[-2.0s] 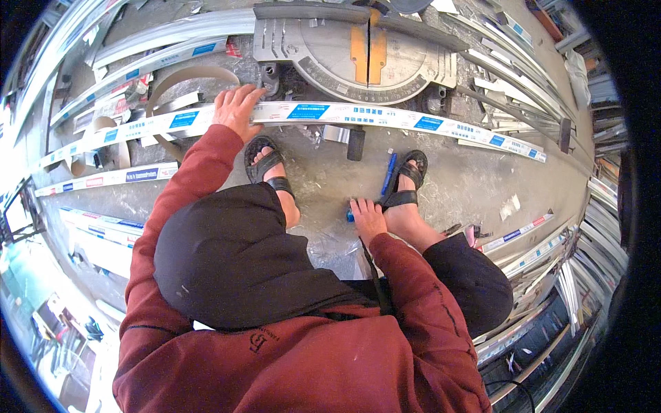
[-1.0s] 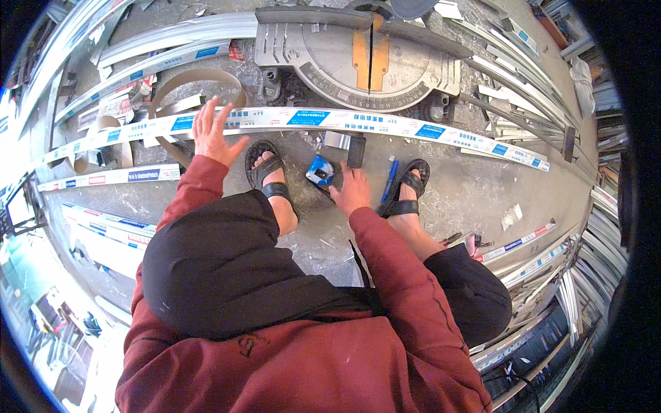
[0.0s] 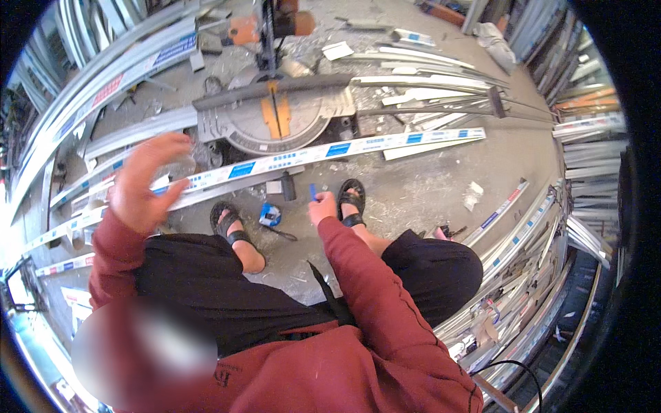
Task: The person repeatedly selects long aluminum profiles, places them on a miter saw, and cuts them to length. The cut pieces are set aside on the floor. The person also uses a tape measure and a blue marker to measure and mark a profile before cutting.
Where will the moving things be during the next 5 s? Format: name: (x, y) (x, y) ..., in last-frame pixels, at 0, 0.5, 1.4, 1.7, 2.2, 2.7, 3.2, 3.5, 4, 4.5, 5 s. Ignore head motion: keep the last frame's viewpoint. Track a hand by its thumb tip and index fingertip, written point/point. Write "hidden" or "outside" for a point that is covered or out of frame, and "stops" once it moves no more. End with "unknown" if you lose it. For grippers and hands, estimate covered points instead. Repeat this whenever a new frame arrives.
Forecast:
blue marker: (313, 193) (360, 338) (280, 226) (254, 221) (262, 198) (374, 160) (315, 156) stops
left hand: (182, 185)/(185, 148) (305, 247)/(293, 236) (323, 197)/(314, 196) (315, 191)/(316, 184) (306, 188)/(300, 178) (287, 259)/(276, 254) (297, 259)/(287, 253) (292, 259)/(280, 253) stops
right hand: (311, 201)/(318, 193) (317, 248)/(319, 235) (347, 129)/(341, 153) (325, 130)/(324, 159) (318, 132)/(307, 160) (386, 135)/(377, 118) (324, 145)/(317, 150) (316, 151)/(314, 151) stops

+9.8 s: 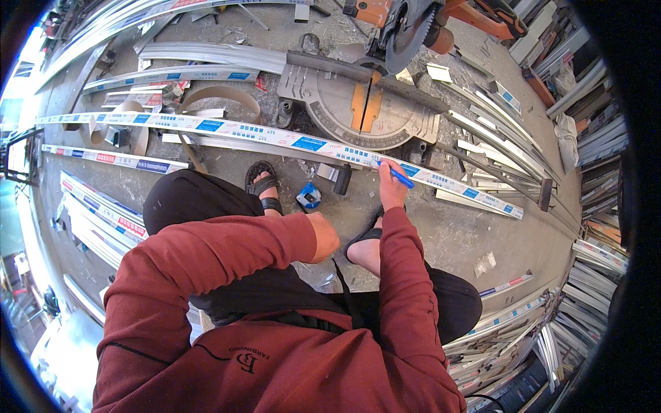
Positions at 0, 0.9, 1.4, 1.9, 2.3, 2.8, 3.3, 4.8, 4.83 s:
blue marker: (398, 176) (403, 174) (402, 177) (403, 177) (403, 176) (406, 176) (404, 178) (422, 195) (422, 197)
left hand: (319, 250)/(317, 245) (319, 254)/(315, 246) (320, 256)/(317, 246) (319, 251)/(318, 245) (320, 255)/(318, 246) (320, 254)/(317, 246) (321, 253)/(317, 246) (316, 211)/(312, 188) (315, 211)/(311, 188)
right hand: (383, 165)/(382, 161) (391, 163)/(388, 161) (388, 165)/(386, 164) (389, 166)/(386, 164) (391, 163)/(389, 160) (392, 165)/(389, 162) (391, 166)/(388, 164) (419, 177)/(409, 173) (417, 178)/(407, 172)

